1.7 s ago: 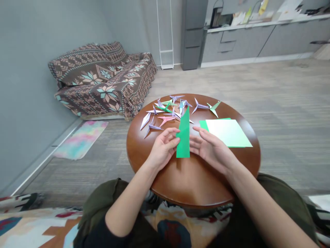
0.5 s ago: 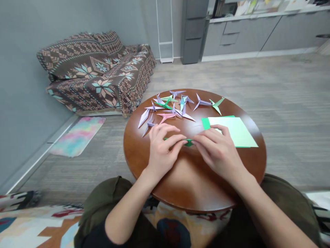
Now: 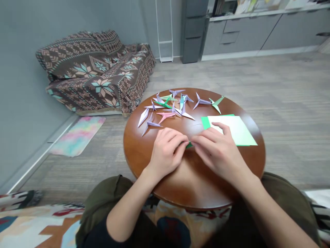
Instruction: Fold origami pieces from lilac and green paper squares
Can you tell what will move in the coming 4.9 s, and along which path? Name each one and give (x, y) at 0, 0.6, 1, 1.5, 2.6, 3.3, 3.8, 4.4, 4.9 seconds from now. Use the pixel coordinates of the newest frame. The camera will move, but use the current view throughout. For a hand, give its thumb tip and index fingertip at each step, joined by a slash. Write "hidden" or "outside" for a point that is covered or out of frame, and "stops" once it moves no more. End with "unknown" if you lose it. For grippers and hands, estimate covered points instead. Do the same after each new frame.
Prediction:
partly folded green origami paper: (189, 145) (189, 148) (188, 144) (186, 145) (191, 145) (193, 146) (196, 154) (197, 153) (195, 156)
left hand: (187, 142)/(188, 145) (187, 141)/(190, 144) (180, 133)/(182, 136) (182, 135)/(184, 134) (182, 137)/(186, 138) (186, 139)/(182, 135) (191, 142)/(192, 142) (192, 144)/(189, 147) (190, 141)/(193, 143)
right hand: (195, 142)/(192, 145) (193, 143)/(192, 147) (197, 140)/(196, 142) (193, 141)/(192, 142) (196, 140)/(197, 145) (199, 137)/(204, 139) (199, 138)/(200, 141) (201, 142)/(203, 145) (199, 144)/(201, 147)

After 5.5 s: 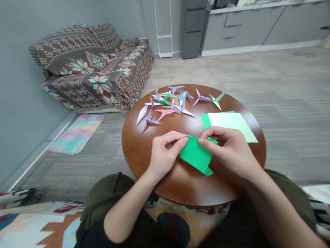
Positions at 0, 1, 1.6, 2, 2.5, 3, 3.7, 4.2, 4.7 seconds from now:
left hand: (190, 139)/(193, 141) (200, 151)/(194, 154) (197, 148)/(191, 153) (198, 148)/(192, 153) (197, 146)/(188, 152) (202, 151)/(194, 153) (202, 153)/(195, 154) (200, 151)/(192, 156) (198, 150)/(191, 142)
right hand: (198, 140)/(201, 145) (197, 144)/(199, 149) (198, 143)/(201, 145) (198, 144)/(201, 146) (206, 138)/(204, 142) (207, 140)/(207, 144) (201, 142)/(202, 144) (212, 132)/(210, 129) (197, 146)/(204, 151)

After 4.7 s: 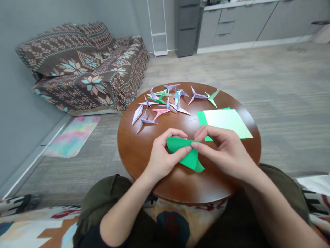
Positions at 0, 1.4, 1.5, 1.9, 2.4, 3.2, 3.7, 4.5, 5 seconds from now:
partly folded green origami paper: (187, 153) (185, 150) (182, 150) (180, 147) (181, 150) (187, 149) (189, 148) (194, 144) (191, 148)
left hand: (193, 148)/(186, 140) (184, 153)/(178, 135) (180, 151)/(174, 133) (178, 148)/(171, 130) (183, 152)/(176, 134) (179, 152)/(175, 132) (176, 149)/(170, 130) (177, 143)/(174, 147) (176, 145)/(178, 131)
right hand: (192, 145)/(198, 149) (190, 150)/(196, 156) (194, 148)/(196, 152) (197, 144)/(197, 141) (190, 149)/(193, 154) (196, 146)/(199, 151) (201, 144)/(205, 150) (203, 138)/(207, 143) (196, 138)/(197, 143)

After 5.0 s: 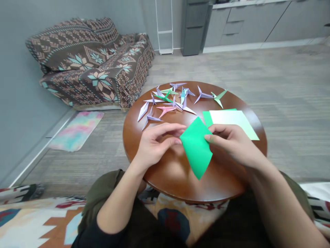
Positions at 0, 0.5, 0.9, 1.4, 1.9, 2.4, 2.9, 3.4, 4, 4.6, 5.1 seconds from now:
partly folded green origami paper: (197, 146) (190, 131) (198, 126) (188, 146) (191, 154) (191, 133) (187, 137) (183, 139) (182, 141) (182, 142) (182, 137)
left hand: (184, 142)/(187, 128) (175, 127)/(175, 126) (188, 137)/(184, 142) (195, 144)/(192, 142) (199, 150)/(195, 146) (188, 136)/(180, 133) (186, 134)/(175, 123) (186, 136)/(183, 133) (182, 131)/(181, 133) (185, 134)/(181, 132) (187, 135)/(179, 131)
right hand: (204, 136)/(204, 142) (207, 127)/(199, 123) (199, 131)/(199, 131) (195, 140)/(199, 151) (191, 144)/(202, 156) (198, 141)/(201, 135) (194, 137)/(198, 135) (187, 145)/(189, 148) (188, 145)/(191, 152) (187, 144)/(191, 153) (197, 135)/(199, 137)

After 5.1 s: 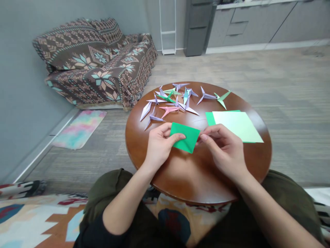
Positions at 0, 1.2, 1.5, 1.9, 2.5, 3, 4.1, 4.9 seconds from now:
partly folded green origami paper: (185, 137) (191, 144) (192, 144) (191, 145) (191, 148) (190, 152) (188, 146) (189, 143)
left hand: (190, 135)/(182, 131) (192, 139)/(193, 133) (192, 138)/(193, 132) (191, 138)/(194, 131) (192, 140)/(196, 133) (192, 141)/(197, 137) (192, 137)/(187, 135) (189, 134)/(186, 135)
right hand: (200, 136)/(203, 138) (199, 136)/(200, 137) (199, 135)/(201, 139) (199, 136)/(199, 139) (197, 137)/(199, 143) (195, 139)/(196, 145) (195, 139)/(200, 148) (199, 138)/(203, 146)

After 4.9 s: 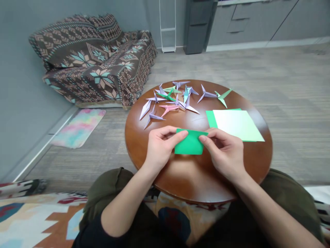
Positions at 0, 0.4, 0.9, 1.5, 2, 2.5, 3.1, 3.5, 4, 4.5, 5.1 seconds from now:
partly folded green origami paper: (189, 142) (190, 143) (192, 141) (189, 143) (189, 142) (193, 147) (195, 147) (197, 146) (198, 150) (197, 148) (202, 142)
left hand: (190, 133)/(186, 133) (187, 133)/(185, 132) (181, 128)/(186, 127) (190, 134)/(190, 134) (187, 135)/(184, 128) (195, 140)/(188, 134) (190, 139)/(189, 139) (181, 131)/(188, 132) (193, 143)/(193, 143) (191, 140)/(192, 141) (189, 145)/(188, 148)
right hand: (200, 137)/(203, 145) (201, 137)/(204, 145) (202, 135)/(206, 143) (199, 139)/(204, 146) (198, 138)/(203, 145) (191, 147)/(195, 146) (193, 146)/(197, 149) (195, 145)/(199, 148) (194, 146)/(198, 142) (194, 146)/(204, 133) (193, 146)/(202, 133)

